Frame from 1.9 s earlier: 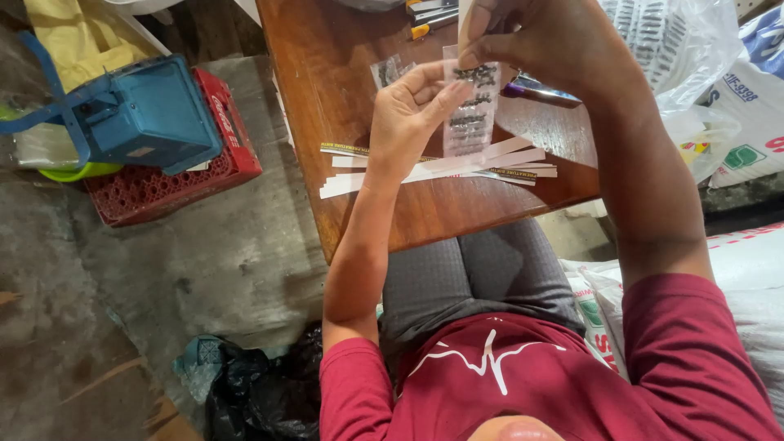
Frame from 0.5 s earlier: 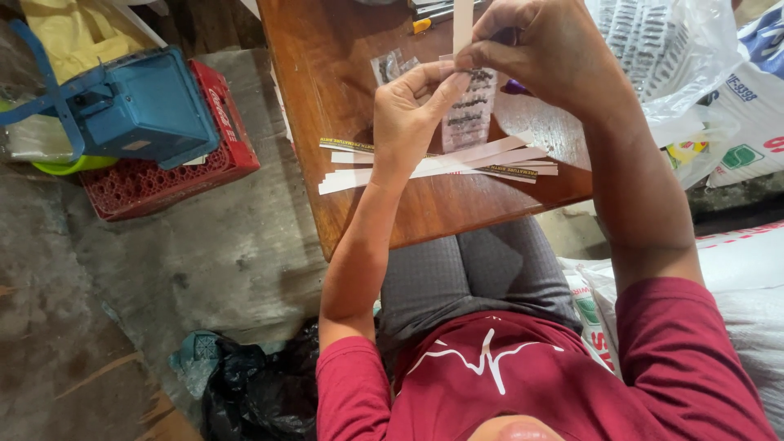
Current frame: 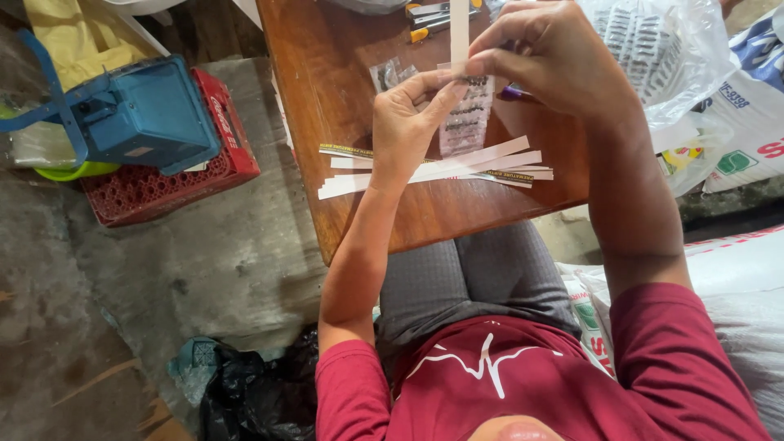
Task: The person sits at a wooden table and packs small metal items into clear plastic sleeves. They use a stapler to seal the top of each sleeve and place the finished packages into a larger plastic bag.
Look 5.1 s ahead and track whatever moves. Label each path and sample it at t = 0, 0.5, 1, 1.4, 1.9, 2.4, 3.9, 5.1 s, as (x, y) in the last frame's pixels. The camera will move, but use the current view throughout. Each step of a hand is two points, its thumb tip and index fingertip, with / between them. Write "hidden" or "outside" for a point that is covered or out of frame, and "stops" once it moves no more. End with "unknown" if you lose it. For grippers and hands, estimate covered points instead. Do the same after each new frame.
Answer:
cardboard strip with attached clear packets: (466, 98) (467, 99) (466, 99) (463, 98) (467, 98) (470, 96) (469, 89) (265, 29)
purple stapler: (512, 93) (512, 93) (512, 93) (525, 82) (544, 41) (533, 35) (491, 66) hidden
left hand: (464, 89)/(462, 77) (464, 90)/(463, 77) (460, 87)/(460, 78) (459, 90)/(459, 80) (465, 89)/(465, 78) (468, 88)/(465, 79) (464, 88)/(468, 71) (247, 50)/(247, 35)
right hand: (463, 63)/(469, 64) (454, 67)/(471, 67) (456, 63)/(470, 63) (506, 107)/(531, 48) (531, 61)/(541, 33) (497, 62)/(511, 5) (467, 104)/(471, 60) (415, 57)/(414, 60)

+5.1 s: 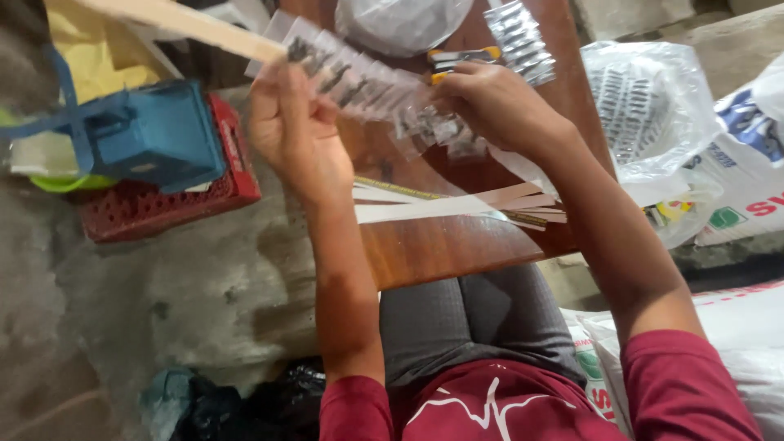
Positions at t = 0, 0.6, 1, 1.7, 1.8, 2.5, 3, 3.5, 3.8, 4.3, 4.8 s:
cardboard strip with attached clear packets: (312, 61) (376, 75) (402, 82) (477, 104) (480, 103) (497, 121) (499, 121) (490, 121) (493, 119) (485, 115) (483, 112)
purple stapler: hidden (558, 130) (558, 130) (558, 130) (558, 130) (558, 130) (558, 130) (558, 130) (558, 130) (558, 130) (531, 112)
small clear packet of dark pieces: hidden hidden (454, 99) (489, 101) (489, 99) (498, 96) (499, 95) (493, 102) (495, 103) (486, 96) (484, 92)
left hand: (293, 79)/(294, 65) (350, 68)/(347, 61) (377, 69)/(373, 65) (482, 106)/(479, 97) (485, 104)/(479, 95) (493, 118)/(486, 107) (479, 119)/(492, 103) (482, 107)/(482, 98) (489, 110)/(484, 99) (483, 107)/(481, 99) (481, 99)/(477, 93)
right hand: (442, 99)/(440, 102) (411, 129)/(405, 104) (445, 90)/(444, 79) (491, 88)/(489, 77) (492, 87)/(490, 74) (501, 88)/(524, 87) (503, 89)/(524, 83) (489, 96)/(507, 94) (490, 91)/(499, 93) (515, 86)/(510, 81) (529, 141)/(529, 112)

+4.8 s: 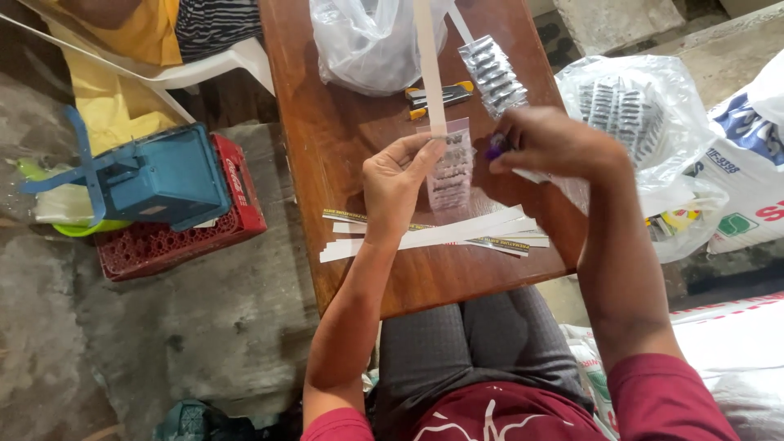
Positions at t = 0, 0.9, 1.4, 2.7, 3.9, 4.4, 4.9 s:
cardboard strip with attached clear packets: (447, 153) (460, 170) (452, 169) (346, 168) (449, 147) stops
purple stapler: (500, 146) (488, 145) (477, 144) hidden (519, 164) stops
small clear packet of dark pieces: hidden hidden hidden (439, 148) (452, 127) (473, 126) (468, 120)
left hand: (443, 142)/(441, 135) (463, 156)/(463, 144) (451, 157)/(453, 143) (326, 154)/(333, 159) (450, 134)/(445, 133) (444, 141)/(440, 142) (438, 144)/(439, 147)
right hand: (502, 172)/(501, 144) (464, 175)/(466, 144) (460, 167)/(456, 136) (452, 165)/(443, 141) (461, 128)/(459, 117) (473, 113)/(477, 103) (468, 117)/(470, 105)

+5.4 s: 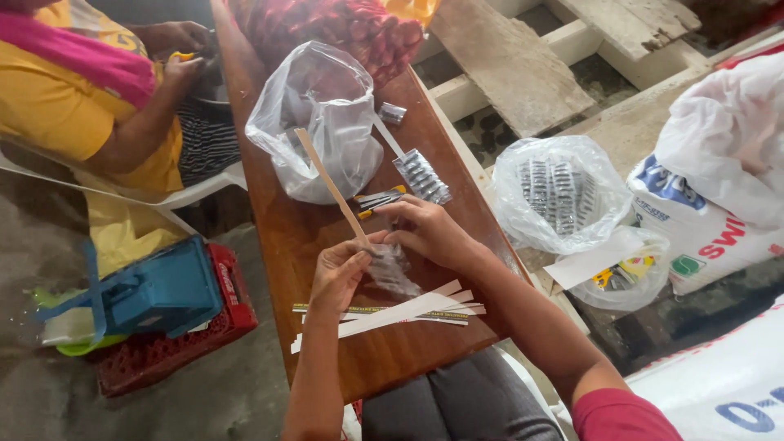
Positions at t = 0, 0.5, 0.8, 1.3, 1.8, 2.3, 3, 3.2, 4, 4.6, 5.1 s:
cardboard strip with attached clear packets: (377, 255) (382, 266) (363, 258) (390, 261) (395, 261) (393, 261) (384, 260) (381, 259) (387, 260) (391, 271) (382, 268)
purple stapler: (433, 253) (433, 253) (433, 253) (433, 253) (433, 253) (433, 253) (433, 253) (428, 251) (412, 229) (395, 246) (386, 242)
small clear packet of dark pieces: (390, 238) (393, 249) (403, 221) (409, 228) (391, 240) (388, 241) (379, 242) (376, 241) (384, 243) hidden hidden
left hand: (370, 254)/(369, 256) (377, 259)/(376, 257) (343, 246)/(344, 241) (379, 250)/(381, 246) (390, 254)/(388, 250) (383, 259)/(390, 251) (374, 252)/(377, 246) (371, 248)/(375, 244) (381, 251)/(383, 244) (391, 254)/(388, 244) (379, 248)/(378, 241)
right hand: (384, 237)/(377, 212) (390, 241)/(396, 235) (405, 209)/(412, 202) (410, 216)/(411, 214) (385, 236)/(393, 227) (384, 234)/(392, 227) (398, 222)/(402, 217) (430, 268)/(425, 233) (406, 258)/(394, 219) (392, 264)/(379, 239) (380, 257)/(371, 233)

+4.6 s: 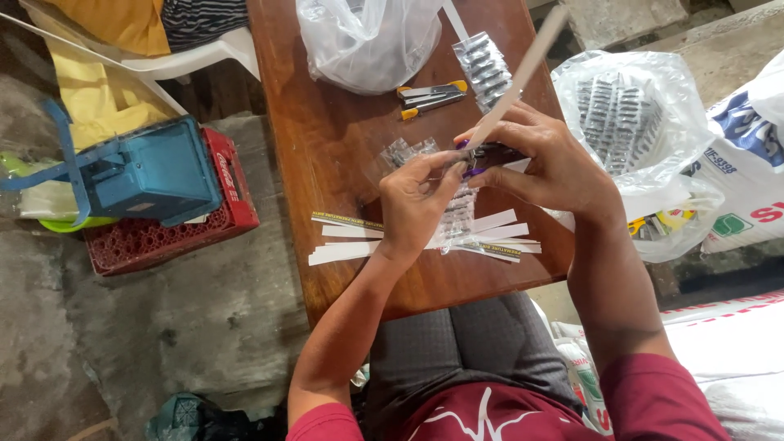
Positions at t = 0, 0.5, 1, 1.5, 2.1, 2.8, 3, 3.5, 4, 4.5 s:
cardboard strip with attached clear packets: (458, 190) (447, 185) (445, 187) (306, 173) (305, 185) (337, 193) (347, 192) (362, 190) (370, 185) (374, 182)
purple stapler: (483, 157) (468, 149) (477, 145) (510, 185) stops
left hand: (462, 168)/(461, 154) (446, 158)/(448, 147) (446, 160)/(446, 149) (266, 159)/(266, 145) (265, 166)/(283, 172) (307, 169)/(318, 173) (317, 167)/(327, 167) (332, 161)/(338, 159) (340, 156)/(347, 152) (341, 156)/(348, 152)
right hand: (472, 181)/(459, 143) (452, 170)/(445, 134) (449, 171)/(450, 138) (450, 165)/(456, 143) (379, 191)/(362, 180) (399, 182)/(379, 170) (405, 187)/(379, 164) (408, 182)/(386, 158) (404, 187)/(377, 143) (406, 179)/(392, 144)

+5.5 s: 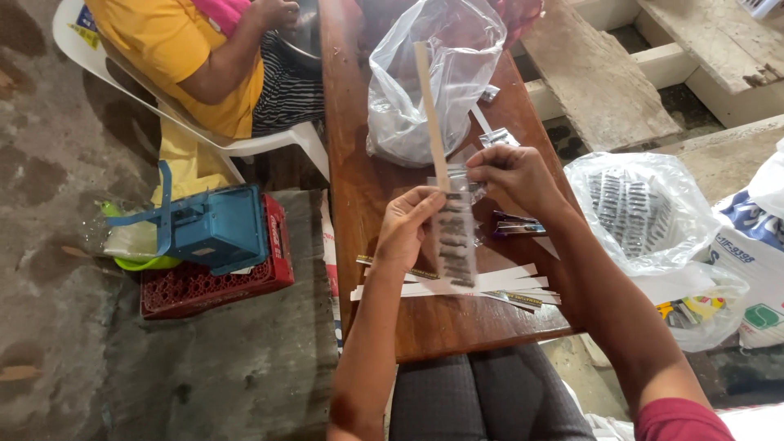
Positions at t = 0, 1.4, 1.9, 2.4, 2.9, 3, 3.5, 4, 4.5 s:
cardboard strip with attached clear packets: (451, 218) (463, 216) (463, 209) (457, 208) (478, 217) (479, 217) (477, 219) (475, 221) (470, 223)
small clear packet of dark pieces: (466, 175) (468, 201) (467, 195) (489, 168) (478, 189) (478, 189) (476, 191) (474, 196) (469, 196)
left hand: (442, 195)/(443, 192) (461, 204)/(458, 198) (456, 199)/(453, 194) (449, 195)/(450, 190) (473, 206)/(473, 201) (474, 206)/(474, 202) (453, 196)/(467, 197) (470, 204)/(467, 196) (470, 199)/(465, 194)
right hand: (470, 176)/(471, 165) (467, 194)/(465, 189) (472, 181)/(466, 183) (496, 157)/(503, 169) (479, 183)/(495, 180) (479, 185)/(494, 180) (473, 187)/(491, 181) (467, 192)/(485, 187) (499, 190)/(504, 184)

